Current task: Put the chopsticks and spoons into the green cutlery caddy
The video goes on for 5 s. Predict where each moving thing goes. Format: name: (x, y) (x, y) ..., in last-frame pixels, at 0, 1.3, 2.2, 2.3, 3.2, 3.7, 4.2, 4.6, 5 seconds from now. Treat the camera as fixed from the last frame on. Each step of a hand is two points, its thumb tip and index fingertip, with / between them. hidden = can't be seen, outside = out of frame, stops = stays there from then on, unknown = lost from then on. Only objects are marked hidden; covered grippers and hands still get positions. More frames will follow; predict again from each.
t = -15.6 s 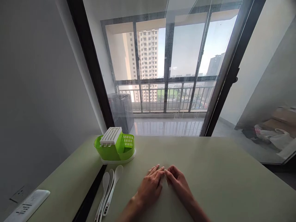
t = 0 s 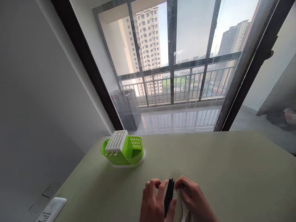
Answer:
green cutlery caddy: (123, 151) (176, 151) stops
bundle of black chopsticks: (168, 197) (168, 204) stops
pair of black chopsticks: hidden hidden hidden hidden (165, 201) (160, 200) (149, 201) (144, 192) (152, 174)
left hand: (171, 197)/(168, 182) (185, 162)/(183, 146) (158, 190)/(157, 195) (161, 195)/(158, 199) (166, 203)/(160, 205) (161, 201)/(157, 203) (144, 201)/(149, 206) (149, 183)/(150, 180) (141, 168)/(142, 165)
right hand: (180, 187)/(177, 192) (178, 186)/(176, 190) (182, 179)/(180, 179) (185, 177)/(183, 177) (191, 173)/(189, 174) (191, 174)/(189, 174) (191, 174)/(188, 174) (192, 175)/(189, 174) (186, 184)/(184, 187)

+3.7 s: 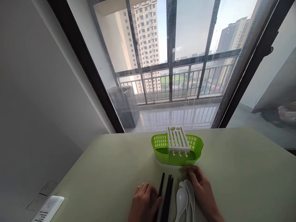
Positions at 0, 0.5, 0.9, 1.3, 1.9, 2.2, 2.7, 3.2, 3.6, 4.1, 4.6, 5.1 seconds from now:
pair of black chopsticks: (159, 197) (147, 198) (143, 190) (151, 171) (152, 172) (151, 173) (151, 173) (151, 174) (152, 173) (146, 167) (145, 129) (162, 133)
left hand: (160, 198)/(156, 199) (143, 198)/(148, 202) (148, 181)/(149, 178) (140, 165)/(141, 163) (142, 169)/(141, 168) (142, 169)/(140, 169) (142, 169)/(141, 169) (142, 170)/(140, 170) (143, 170)/(142, 170) (133, 162)/(133, 161) (143, 125)/(139, 124) (165, 126)/(162, 126)
right hand: (189, 170)/(187, 171) (189, 170)/(187, 170) (190, 172)/(188, 171) (185, 181)/(182, 183) (178, 182)/(175, 179) (177, 184)/(175, 181) (177, 185)/(174, 182) (175, 186)/(174, 183) (177, 184)/(176, 182) (179, 181)/(179, 179) (190, 170)/(192, 181) (191, 166)/(193, 179)

